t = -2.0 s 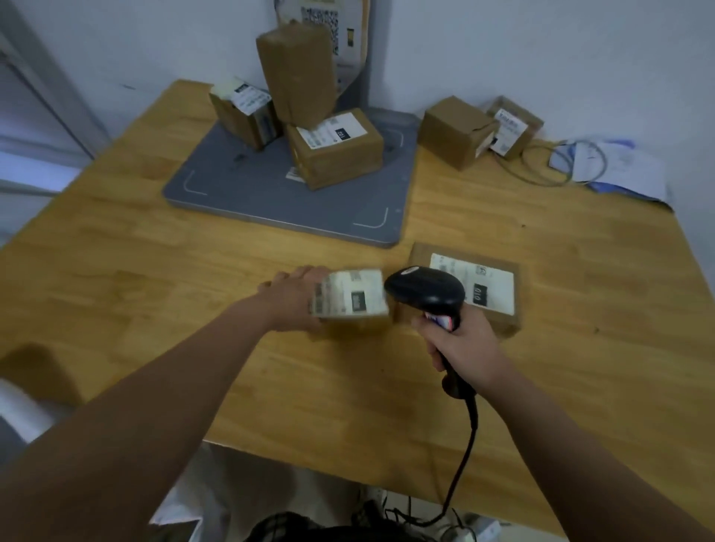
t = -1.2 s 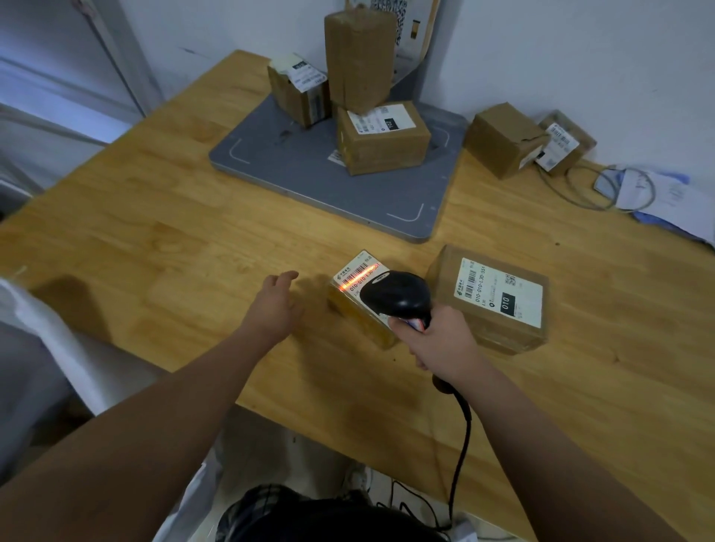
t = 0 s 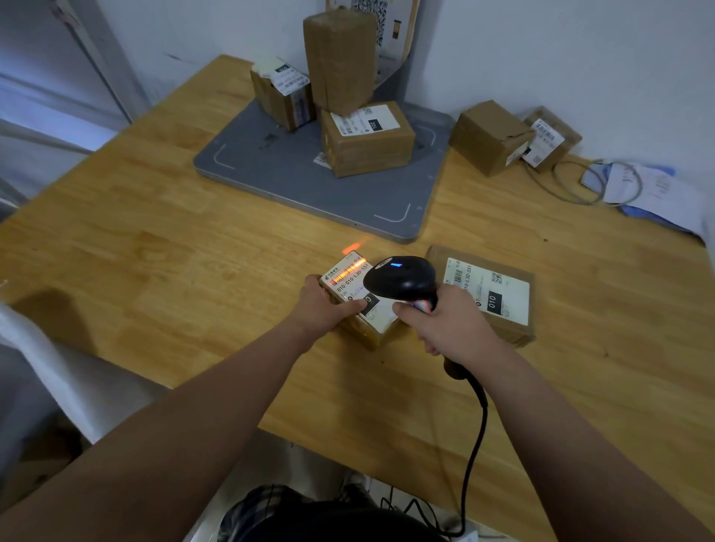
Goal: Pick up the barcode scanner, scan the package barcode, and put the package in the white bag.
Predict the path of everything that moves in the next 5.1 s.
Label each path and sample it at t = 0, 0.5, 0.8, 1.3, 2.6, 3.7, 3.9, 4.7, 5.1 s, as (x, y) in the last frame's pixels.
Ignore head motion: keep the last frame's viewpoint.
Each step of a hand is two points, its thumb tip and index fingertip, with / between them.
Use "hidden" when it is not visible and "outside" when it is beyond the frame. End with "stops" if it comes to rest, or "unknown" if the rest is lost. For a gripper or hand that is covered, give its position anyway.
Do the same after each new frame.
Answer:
black barcode scanner: (412, 294) (382, 301) (311, 351) (52, 481) (263, 423) (493, 328) (498, 315) (490, 308) (494, 310)
small yellow-taped box labelled 010: (360, 298) (339, 314) (219, 367) outside hidden hidden hidden hidden hidden
large cardboard box labelled 010: (484, 294) (484, 294) (484, 294) (484, 294) (484, 294) (431, 275) (414, 257) stops
left hand: (363, 303)/(331, 280) (344, 317)/(313, 296) (255, 361)/(192, 303) outside (186, 390)/(197, 346) (430, 255)/(411, 236) (426, 237)/(411, 210) (407, 232)/(395, 208) (409, 232)/(396, 209)
right hand: (395, 301)/(408, 311) (358, 306)/(359, 303) (282, 358)/(283, 346) (26, 509)/(29, 504) (240, 434)/(248, 433) (473, 347)/(479, 352) (471, 319)/(475, 337) (465, 311)/(474, 326) (468, 314)/(482, 335)

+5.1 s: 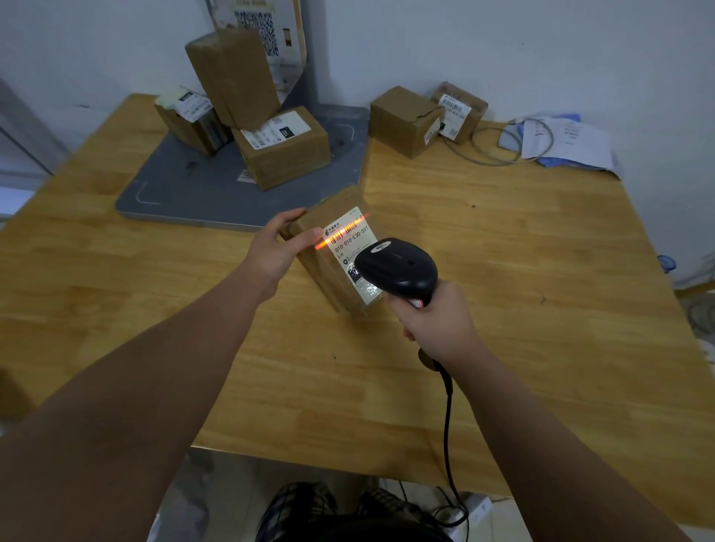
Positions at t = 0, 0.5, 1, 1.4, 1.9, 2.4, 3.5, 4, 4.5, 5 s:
black barcode scanner: (406, 284) (410, 284) (287, 347) (62, 510) outside (11, 526) (37, 441) (256, 238) (289, 21) (287, 78)
large cardboard box labelled 010: (337, 249) (343, 251) (237, 303) outside outside (10, 486) outside stops
left hand: (321, 229)/(308, 209) (326, 233)/(307, 215) (207, 315)/(165, 278) outside outside outside outside (133, 277)/(139, 247) (216, 123)/(207, 114) (164, 49)/(158, 68)
right hand: (384, 293)/(398, 309) (388, 292)/(401, 305) (264, 360)/(269, 372) outside outside outside/(5, 540) (58, 459)/(36, 486) (259, 262)/(263, 271) (263, 37)/(275, 29) (261, 54)/(273, 72)

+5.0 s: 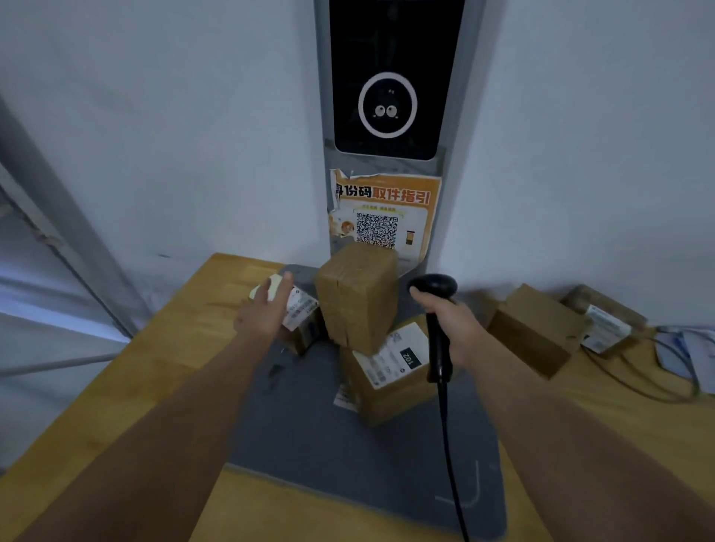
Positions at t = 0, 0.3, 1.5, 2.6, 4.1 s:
black barcode scanner: (437, 318) (443, 304) outside outside hidden
tall taped cardboard box: (357, 296) (357, 296) outside outside outside
cardboard box labelled 102: (393, 371) (393, 371) outside outside outside
small cardboard box labelled 070: (293, 313) (307, 318) outside stops
left hand: (288, 271)/(268, 276) (297, 252)/(307, 278) outside outside outside
right hand: (408, 291)/(414, 304) (426, 275)/(432, 291) outside outside unknown

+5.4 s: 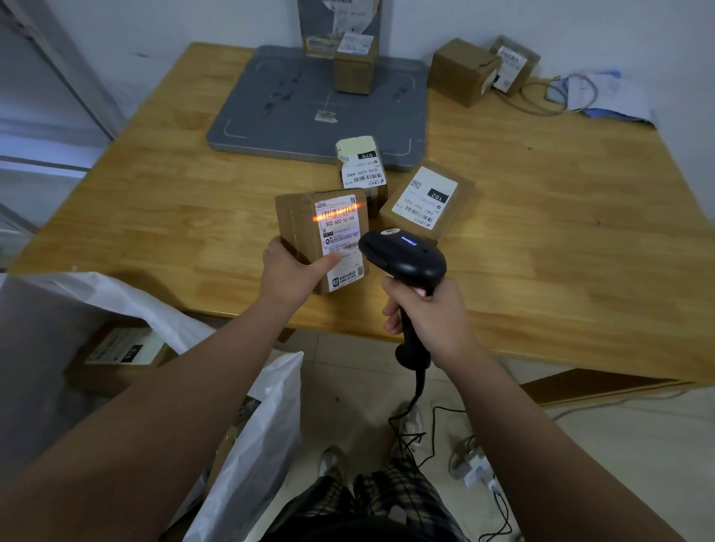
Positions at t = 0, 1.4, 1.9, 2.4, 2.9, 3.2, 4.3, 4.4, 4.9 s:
black barcode scanner: (409, 280) (223, 373) (379, 291) (507, 253) (519, 221) (500, 221) (504, 256) (501, 273) (257, 403)
tall taped cardboard box: (323, 239) hidden hidden hidden hidden hidden (191, 453) stops
cardboard box labelled 102: (427, 202) (427, 202) (427, 202) (436, 196) (458, 226) (456, 227) (454, 239) (448, 252) (147, 427)
left hand: (345, 252)/(297, 240) (167, 401)/(150, 384) (309, 286)/(297, 255) (446, 241)/(400, 191) (396, 214)/(411, 198) (381, 226)/(382, 209) (436, 245)/(398, 241) (428, 265)/(392, 243) (144, 440)/(129, 407)
right hand: (383, 279)/(384, 293) (210, 393)/(219, 390) (357, 298)/(363, 301) (485, 256)/(490, 255) (503, 230)/(510, 226) (483, 231)/(495, 232) (482, 252)/(480, 248) (478, 269)/(477, 261) (231, 421)/(231, 408)

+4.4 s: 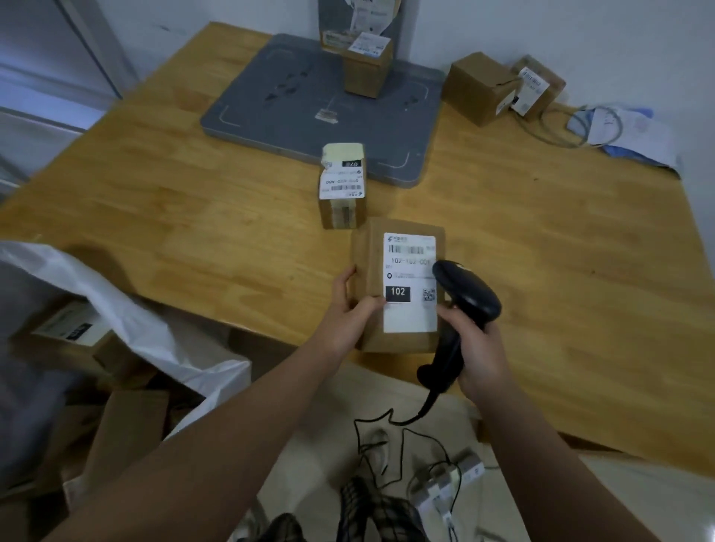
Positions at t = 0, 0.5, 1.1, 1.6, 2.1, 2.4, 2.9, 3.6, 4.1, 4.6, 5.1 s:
black barcode scanner: (459, 315) (164, 414) (72, 429) (126, 403) (329, 310) (406, 251) (454, 234) (417, 252) (422, 236) (422, 248) (422, 245)
cardboard box labelled 102: (399, 285) outside outside outside stops
small cardboard box labelled 070: (342, 186) (342, 186) (342, 186) (342, 186) (342, 186) (345, 183) (351, 193) (378, 257) (354, 239) (360, 238) (360, 236)
left hand: (382, 294)/(353, 262) (26, 438)/(41, 393) (10, 488)/outside (36, 421)/(27, 398) (241, 295)/(241, 260) (338, 210)/(309, 189) (373, 201)/(327, 172) (358, 242)/(347, 239) (355, 225)/(326, 184) (360, 225)/(331, 180) (360, 222)/(331, 179)
right hand: (435, 307)/(437, 298) (133, 429)/(136, 414) (45, 454)/(66, 425) (106, 423)/(119, 407) (303, 303)/(313, 319) (383, 246)/(385, 265) (433, 226)/(432, 241) (394, 253)/(399, 240) (398, 240)/(401, 253) (400, 255)/(407, 278) (399, 249)/(407, 272)

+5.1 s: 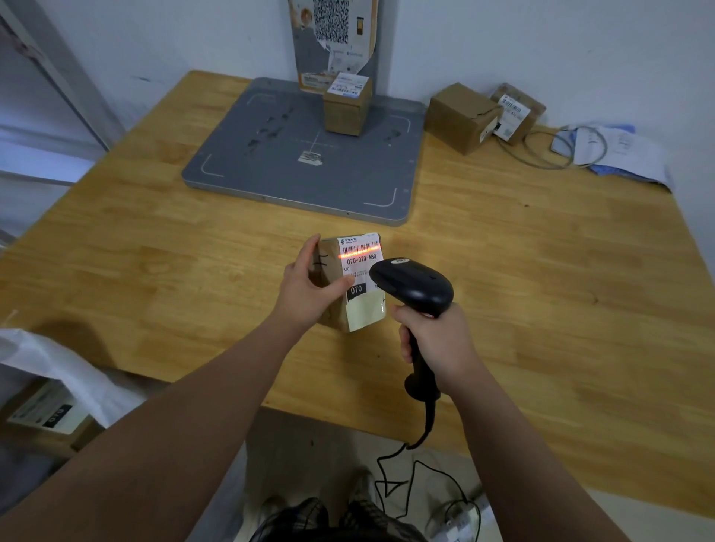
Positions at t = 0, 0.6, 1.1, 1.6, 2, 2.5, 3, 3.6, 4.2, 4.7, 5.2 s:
black barcode scanner: (417, 306) (416, 304) (424, 292) (420, 323) (417, 328) (346, 341) (91, 490) (44, 509) (147, 417) (435, 282) (467, 92)
small cardboard box labelled 070: (352, 282) (352, 281) (349, 270) (345, 266) (342, 267) (290, 296) (65, 462) (64, 485) hidden hidden hidden
left hand: (350, 277)/(316, 233) (351, 276)/(317, 232) (353, 277)/(330, 223) (347, 274)/(321, 223) (347, 273)/(317, 223) (273, 300)/(234, 262) outside (12, 538)/(20, 487) (48, 431)/(62, 393) (310, 270)/(315, 241) (354, 150)/(338, 130)
right hand: (392, 310)/(402, 338) (389, 308)/(400, 336) (393, 294)/(397, 312) (398, 326)/(407, 352) (396, 331)/(405, 356) (320, 345)/(328, 370) (58, 516)/(61, 515) (16, 539)/(38, 509) (141, 441)/(134, 446) (411, 294)/(426, 276) (451, 111)/(468, 85)

